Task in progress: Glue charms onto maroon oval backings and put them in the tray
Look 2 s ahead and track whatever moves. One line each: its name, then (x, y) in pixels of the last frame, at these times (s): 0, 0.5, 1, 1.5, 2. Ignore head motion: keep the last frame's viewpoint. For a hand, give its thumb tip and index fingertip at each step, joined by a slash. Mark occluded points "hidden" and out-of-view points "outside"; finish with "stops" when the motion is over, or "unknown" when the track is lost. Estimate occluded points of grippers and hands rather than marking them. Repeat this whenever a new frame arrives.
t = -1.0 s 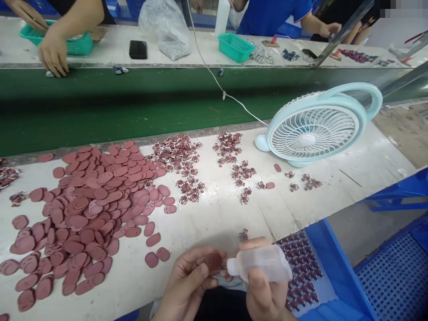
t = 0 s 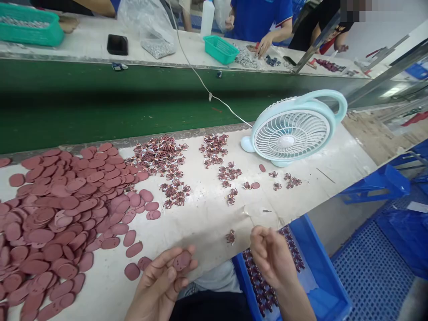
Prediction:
maroon oval backing: (182, 260) (186, 262) (195, 268) stops
maroon and white charm: (230, 237) (231, 242) (206, 263) (200, 263) (201, 263)
left hand: (182, 262)/(180, 249) (186, 263)/(184, 251) (194, 275)/(191, 261) (194, 274)/(191, 283) (196, 275)/(193, 286)
right hand: (266, 223)/(251, 234) (228, 242)/(224, 241) (206, 273)/(203, 276) (198, 269)/(196, 272) (198, 267)/(196, 272)

